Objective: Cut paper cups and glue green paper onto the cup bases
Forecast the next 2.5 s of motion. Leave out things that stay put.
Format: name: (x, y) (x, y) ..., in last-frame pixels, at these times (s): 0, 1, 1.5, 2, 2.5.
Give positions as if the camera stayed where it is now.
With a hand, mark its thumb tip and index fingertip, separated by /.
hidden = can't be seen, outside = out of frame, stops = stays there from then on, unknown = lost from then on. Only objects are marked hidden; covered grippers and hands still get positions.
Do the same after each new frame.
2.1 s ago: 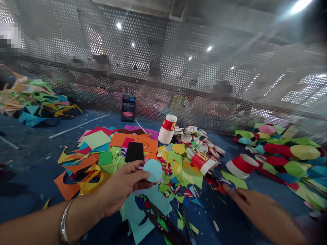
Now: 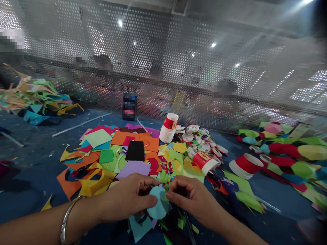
light blue paper-covered cup base: (158, 203) (155, 188) (148, 168) (152, 171) (152, 171)
dark blue hot glue gun: (228, 191) (228, 191) (228, 191) (228, 191) (234, 194)
left hand: (161, 202)/(171, 196) (158, 186)/(160, 175) (150, 164)/(149, 159) (152, 171)/(150, 166) (152, 170)/(150, 166)
right hand: (166, 194)/(173, 200) (184, 175)/(187, 182) (230, 191)/(235, 196) (230, 194)/(235, 194) (232, 192)/(231, 187)

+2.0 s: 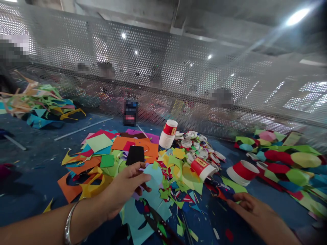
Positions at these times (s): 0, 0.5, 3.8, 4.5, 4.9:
light blue paper-covered cup base: (153, 176) (152, 176) (161, 190) (159, 182) (157, 179)
dark blue hot glue gun: (225, 192) (230, 198) hidden hidden (225, 193)
left hand: (153, 176)/(151, 171) (153, 175)/(150, 171) (161, 191)/(159, 185) (158, 181)/(156, 179) (157, 179)/(154, 176)
right hand: (228, 200)/(233, 201) (230, 199)/(229, 194) unknown

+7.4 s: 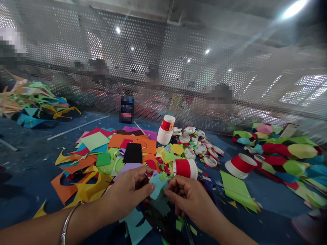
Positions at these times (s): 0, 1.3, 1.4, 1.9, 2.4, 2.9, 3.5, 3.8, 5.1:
light blue paper-covered cup base: (158, 187) (160, 191) (160, 191) (158, 186) (159, 183) (158, 196) (158, 192) (161, 192) (156, 175)
left hand: (158, 186)/(160, 179) (162, 186)/(159, 184) (162, 184)/(158, 186) (160, 178)/(156, 180) (160, 183)/(155, 176) (163, 195)/(159, 182) (162, 183)/(160, 177) (162, 183)/(160, 178) (152, 172)/(150, 170)
right hand: (164, 191)/(169, 195) (165, 200)/(166, 197) (166, 199)/(166, 197) (169, 190)/(168, 192) (169, 196)/(167, 195) (169, 196)/(167, 195) (168, 196)/(166, 195) (168, 196)/(167, 196) (176, 192)/(173, 195)

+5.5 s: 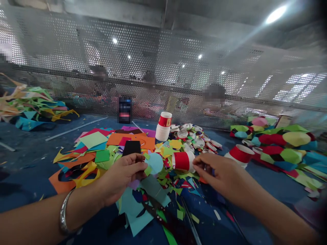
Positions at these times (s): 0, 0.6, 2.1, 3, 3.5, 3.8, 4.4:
light blue paper-covered cup base: (155, 163) (155, 163) (173, 180) (152, 146) (165, 163) (155, 149) (151, 146)
dark blue hot glue gun: (211, 191) (209, 182) (200, 155) (193, 151) (193, 151) (194, 149) (204, 142)
left hand: (151, 163)/(149, 161) (151, 162)/(147, 160) (166, 179)/(163, 173) (147, 148)/(145, 143) (161, 163)/(159, 159) (152, 152)/(150, 148) (148, 149)/(146, 148)
right hand: (196, 168)/(196, 169) (204, 177)/(212, 176) (203, 163)/(209, 159) (196, 159)/(202, 157) (195, 162)/(201, 158) (199, 160)/(205, 157) (206, 151)/(213, 148)

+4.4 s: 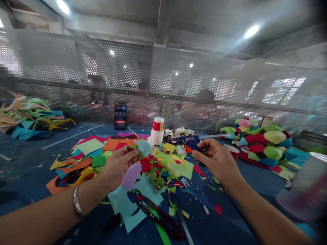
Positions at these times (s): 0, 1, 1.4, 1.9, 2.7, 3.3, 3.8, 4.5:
light blue paper-covered cup base: (144, 148) (181, 205) (181, 210) (150, 158) (144, 150) (145, 151) stops
dark blue hot glue gun: (190, 142) (168, 149) (176, 155) (196, 151) (186, 157) (184, 157) (184, 157) (185, 154)
left hand: (141, 151)/(140, 150) (170, 192)/(172, 189) (170, 196)/(171, 190) (144, 162)/(142, 159) (139, 153)/(135, 153) (141, 153)/(137, 153) (141, 153)/(137, 154) (142, 155)/(138, 155)
right hand: (193, 150)/(199, 148) (171, 162)/(179, 160) (169, 165)/(168, 168) (188, 158)/(185, 157) (177, 162)/(182, 178) (177, 163)/(185, 181) (178, 164)/(186, 182) (180, 160)/(186, 176)

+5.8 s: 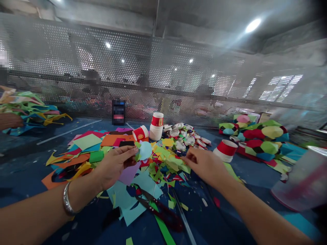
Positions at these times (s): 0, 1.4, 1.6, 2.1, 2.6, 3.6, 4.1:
light blue paper-covered cup base: (145, 150) (148, 154) (148, 156) (153, 164) (156, 167) (158, 167) (152, 159)
left hand: (140, 149)/(140, 149) (144, 152)/(143, 153) (144, 153)/(144, 154) (148, 159)/(146, 162) (152, 165)/(146, 166) (154, 167)/(148, 167) (148, 158)/(144, 161)
right hand: (182, 159)/(188, 164) (164, 175)/(164, 175) (165, 176)/(164, 176) (167, 169)/(167, 167) (165, 169)/(166, 168) (166, 169)/(168, 167) (185, 157)/(189, 161)

